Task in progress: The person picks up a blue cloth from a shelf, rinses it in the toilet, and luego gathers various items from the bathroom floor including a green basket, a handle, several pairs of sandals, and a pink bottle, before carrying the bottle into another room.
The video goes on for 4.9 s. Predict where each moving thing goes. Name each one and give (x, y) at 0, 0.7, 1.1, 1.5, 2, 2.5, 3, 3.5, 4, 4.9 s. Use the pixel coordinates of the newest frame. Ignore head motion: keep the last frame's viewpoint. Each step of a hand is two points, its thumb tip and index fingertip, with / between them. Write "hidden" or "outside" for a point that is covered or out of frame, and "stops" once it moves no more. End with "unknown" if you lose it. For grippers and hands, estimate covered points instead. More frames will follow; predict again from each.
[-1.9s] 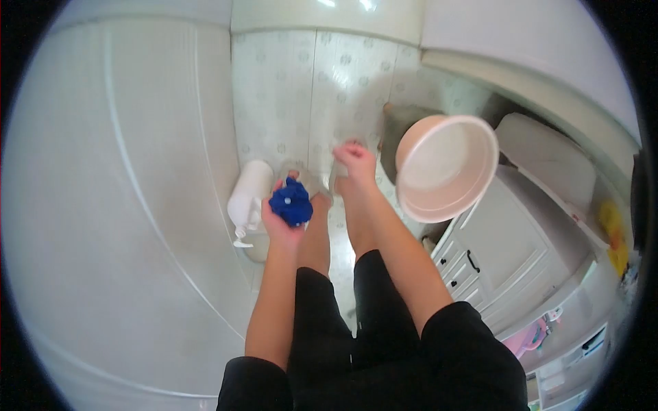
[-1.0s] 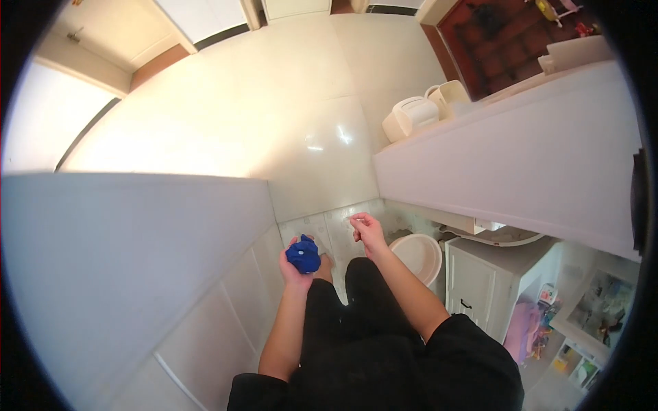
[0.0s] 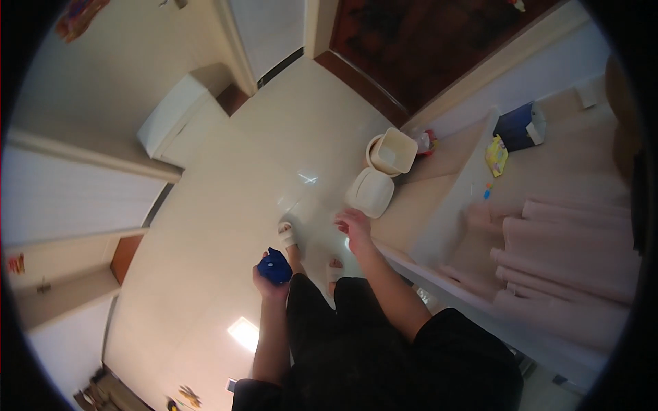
blue cloth: (275, 267) (298, 127) (330, 95) (336, 97) (366, 80) (421, 108) (349, 294) (343, 392) (407, 393) outside
left hand: (260, 264)/(267, 254) (293, 114)/(305, 115) (326, 83)/(337, 87) (334, 89)/(343, 93) (367, 71)/(375, 79) (433, 99)/(438, 114) (336, 280)/(379, 298) (379, 387)/(379, 386) (446, 409)/outside (450, 404)/(464, 396)
right hand: (341, 214)/(344, 212) (416, 150)/(417, 152) (429, 135)/(431, 140) (428, 142)/(429, 145) (404, 129)/(409, 126) (422, 117)/(431, 120) (347, 322)/(359, 321) outside/(334, 410) (377, 356)/(382, 360) outside

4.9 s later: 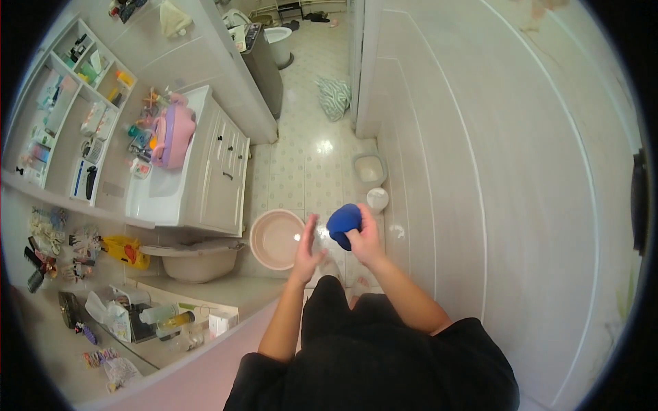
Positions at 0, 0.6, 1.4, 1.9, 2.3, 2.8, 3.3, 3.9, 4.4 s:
blue cloth: (344, 224) (295, 134) (278, 86) (278, 91) (282, 95) (296, 62) (298, 8) outside outside
green and white striped towel: (333, 98) (333, 98) (333, 98) (333, 98) (333, 98) (317, 50) (301, 7) outside outside
left hand: (329, 249)/(313, 218) (282, 154)/(296, 154) (276, 80)/(277, 84) (278, 86)/(279, 92) (281, 91)/(282, 100) (300, 61)/(301, 61) (303, 10)/(301, 4) outside outside
right hand: (342, 226)/(345, 213) (316, 111)/(314, 103) (323, 94)/(324, 96) (341, 117)/(344, 120) (337, 107)/(340, 111) (327, 47)/(326, 47) outside outside outside

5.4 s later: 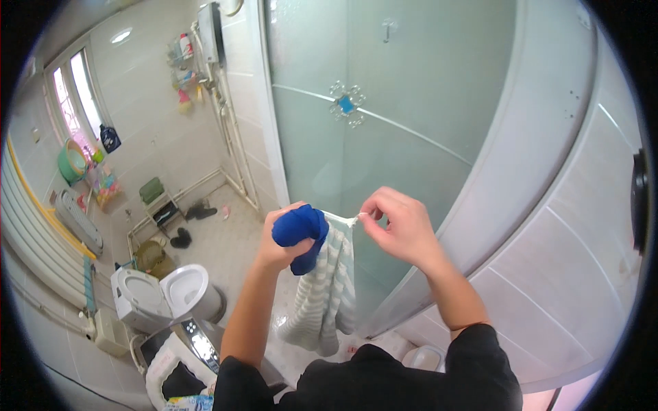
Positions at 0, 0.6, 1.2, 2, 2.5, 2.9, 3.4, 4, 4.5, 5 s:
blue cloth: (302, 232) (338, 109) (365, 115) (239, 285) (226, 269) (198, 276) (174, 273) (160, 252) (171, 269) (188, 285)
green and white striped towel: (323, 288) (354, 206) (362, 209) (352, 217) (352, 217) (352, 217) hidden hidden hidden hidden
left hand: (311, 243)/(313, 219) (349, 100)/(348, 97) (376, 108)/(374, 103) (231, 276)/(236, 264) (222, 269)/(226, 273) (193, 280)/(198, 273) (177, 268)/(182, 268) (161, 251)/(166, 248) (173, 262)/(177, 265) (189, 285)/(189, 289)
right hand: (366, 218)/(373, 216) (386, 31)/(394, 30) (396, 24)/(401, 13) (251, 297)/(245, 274) (232, 266)/(229, 263) (198, 271)/(198, 263) (185, 263)/(175, 261) (162, 248)/(156, 249) (172, 265)/(170, 264) (188, 282)/(188, 282)

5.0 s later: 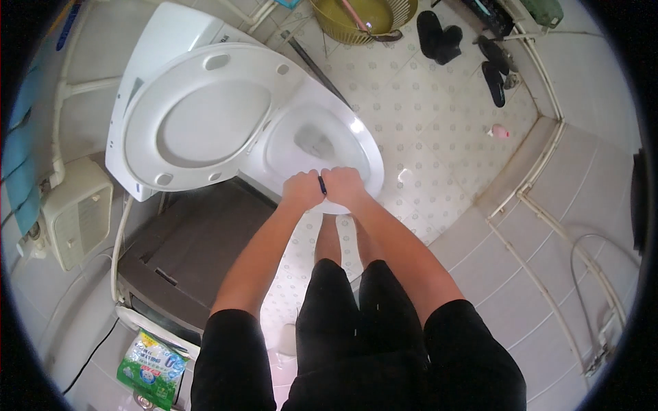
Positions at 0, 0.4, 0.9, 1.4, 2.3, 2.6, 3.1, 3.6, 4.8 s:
blue cloth: (322, 185) (321, 185) (318, 183) (324, 219) (317, 183) (317, 184) (315, 188) (316, 193) (116, 155)
left hand: (321, 189)/(314, 184) (315, 187)/(315, 175) (326, 195)/(322, 194) (320, 226)/(328, 241) (312, 189)/(307, 186) (310, 188)/(307, 184) (309, 192)/(305, 185) (314, 199)/(308, 192) (124, 155)/(94, 158)
right hand: (329, 186)/(330, 181) (327, 192)/(328, 186) (350, 182)/(339, 160) (326, 204)/(312, 197) (324, 182)/(325, 179) (325, 186)/(326, 182) (322, 192)/(324, 189) (324, 193)/(325, 187) (366, 178)/(363, 158)

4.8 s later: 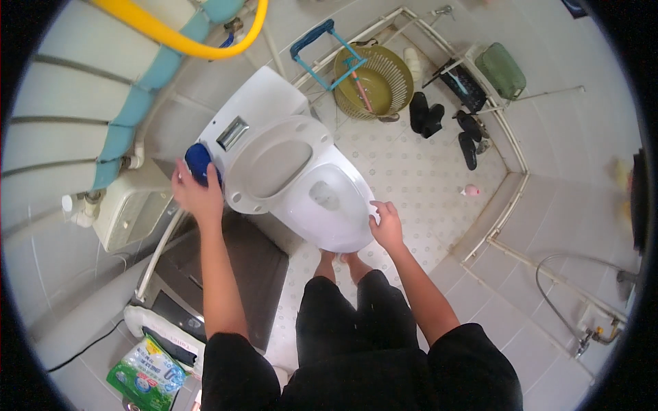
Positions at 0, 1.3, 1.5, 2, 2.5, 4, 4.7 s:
olive green plastic basket: (370, 101) (370, 101) (368, 90) (394, 114) (422, 155) (353, 231) (352, 246)
pink and teal water squirter: (366, 99) (366, 99) (366, 99) (366, 99) (366, 99) (342, 240) (350, 216)
left hand: (210, 167)/(178, 159) (401, 212)/(401, 211) (399, 215)/(397, 214) (405, 224)/(404, 220) (412, 237)/(388, 234) (399, 264)/(361, 268) (373, 223)/(337, 229)
right hand: (374, 217)/(374, 204) (389, 114)/(388, 122) (392, 119)/(390, 121) (430, 145)/(428, 145) (488, 177)/(484, 176) (353, 221)/(345, 229) (377, 196)/(367, 187)

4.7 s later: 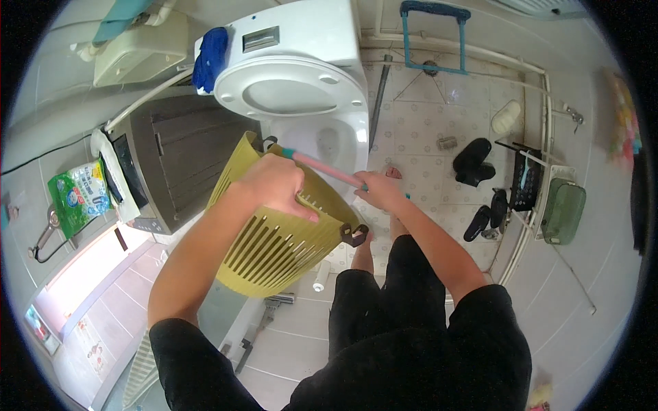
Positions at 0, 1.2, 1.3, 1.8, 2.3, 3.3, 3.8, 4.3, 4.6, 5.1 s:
olive green plastic basket: (280, 221) (298, 193) (302, 189) (310, 188) (318, 170) (323, 159) (307, 160) stops
pink and teal water squirter: (339, 176) (348, 188) (349, 191) (366, 180) (373, 168) (443, 163) (484, 144) (514, 98) (530, 61) outside
left hand: (313, 220)/(280, 196) (275, 273)/(263, 260) (278, 266)/(268, 255) (286, 253)/(266, 239) (304, 232)/(291, 221) (320, 240)/(302, 221) (487, 262)/(490, 230) (566, 193)/(573, 173) unknown
right hand: (356, 191)/(356, 176) (366, 215)/(355, 202) (364, 218)/(351, 204) (373, 226)/(362, 210) (381, 231)/(369, 212) (438, 265)/(446, 244) (523, 225)/(530, 204) (591, 166)/(588, 149) unknown

